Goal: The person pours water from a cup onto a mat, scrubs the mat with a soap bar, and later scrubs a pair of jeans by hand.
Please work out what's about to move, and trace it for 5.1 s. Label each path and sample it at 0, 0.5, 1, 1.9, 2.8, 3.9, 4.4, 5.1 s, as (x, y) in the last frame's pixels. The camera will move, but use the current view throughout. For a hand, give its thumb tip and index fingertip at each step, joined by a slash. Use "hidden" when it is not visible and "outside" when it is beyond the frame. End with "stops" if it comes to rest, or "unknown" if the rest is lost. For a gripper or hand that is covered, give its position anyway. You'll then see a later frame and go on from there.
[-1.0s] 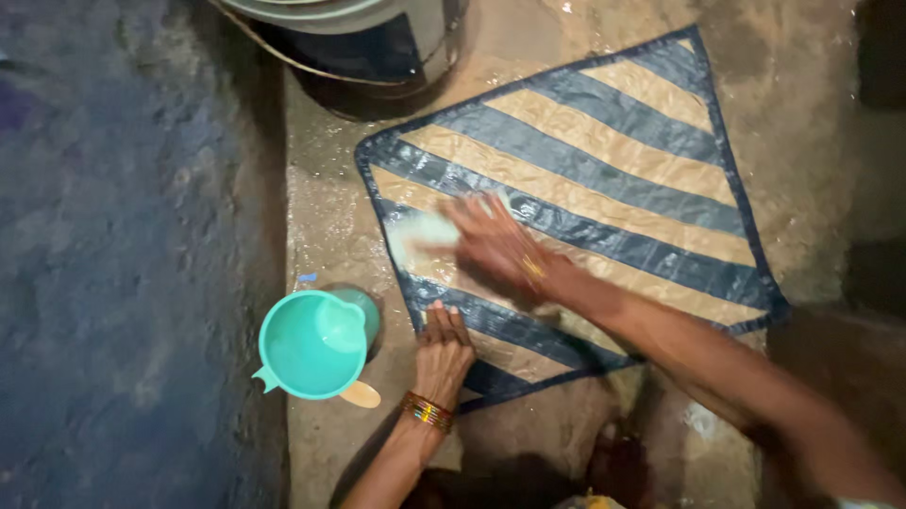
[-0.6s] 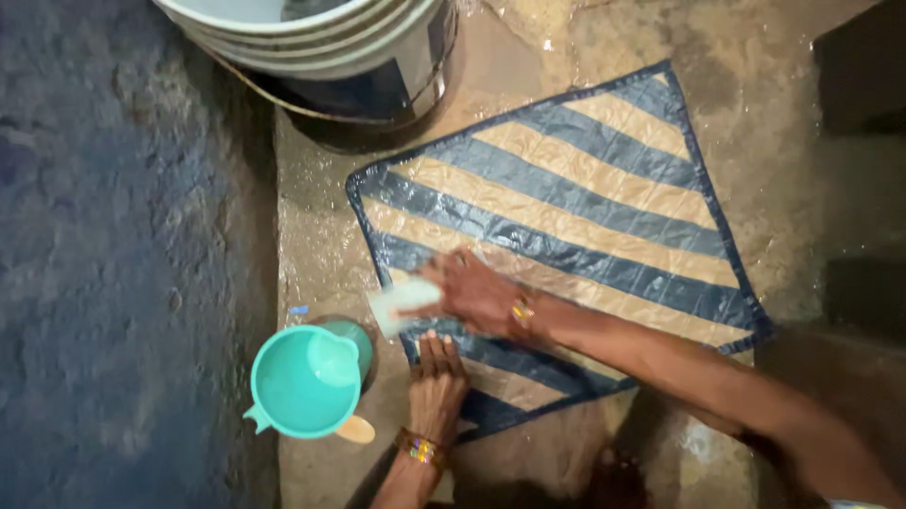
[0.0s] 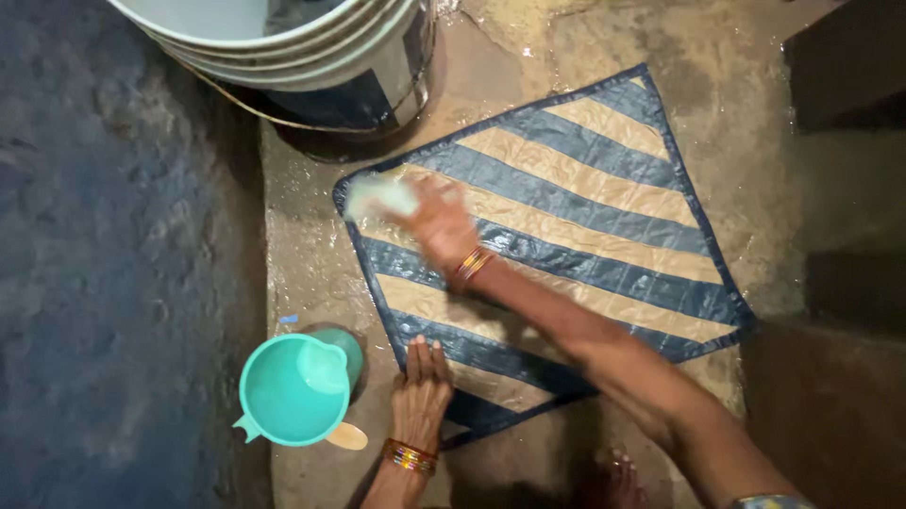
pale green scrub brush: (388, 201) (342, 230) (422, 190) (588, 132) (461, 231) (534, 245) (635, 263) (667, 240)
left hand: (436, 366)/(430, 342) (429, 368)/(425, 343) (430, 366)/(425, 342) (423, 366)/(417, 343) (423, 364)/(418, 340) (413, 367)/(412, 336) (412, 362)/(412, 334) (341, 395)/(311, 368)
right hand: (406, 220)/(369, 204) (369, 242)/(324, 223) (431, 217)/(408, 191) (582, 159)/(581, 139) (493, 261)/(484, 236) (535, 280)/(539, 273) (615, 297)/(622, 265) (647, 270)/(667, 225)

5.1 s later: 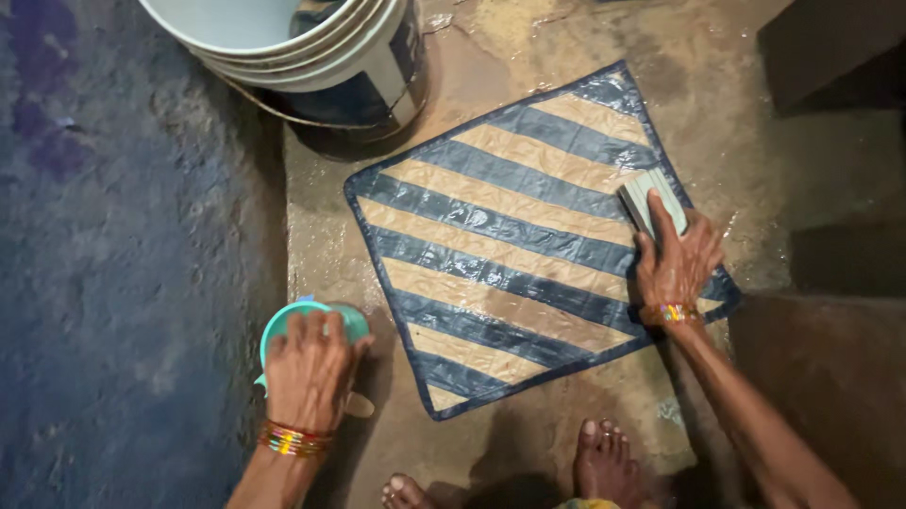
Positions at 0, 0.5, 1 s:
pale green scrub brush: (654, 208) (658, 225) (668, 240)
turquoise plastic mug: (309, 341) (315, 347) (366, 349)
left hand: (361, 356)/(336, 332) (350, 379)/(335, 377) (389, 369)/(370, 358)
right hand: (640, 239)/(651, 193) (640, 260)/(656, 210) (622, 270)/(621, 230)

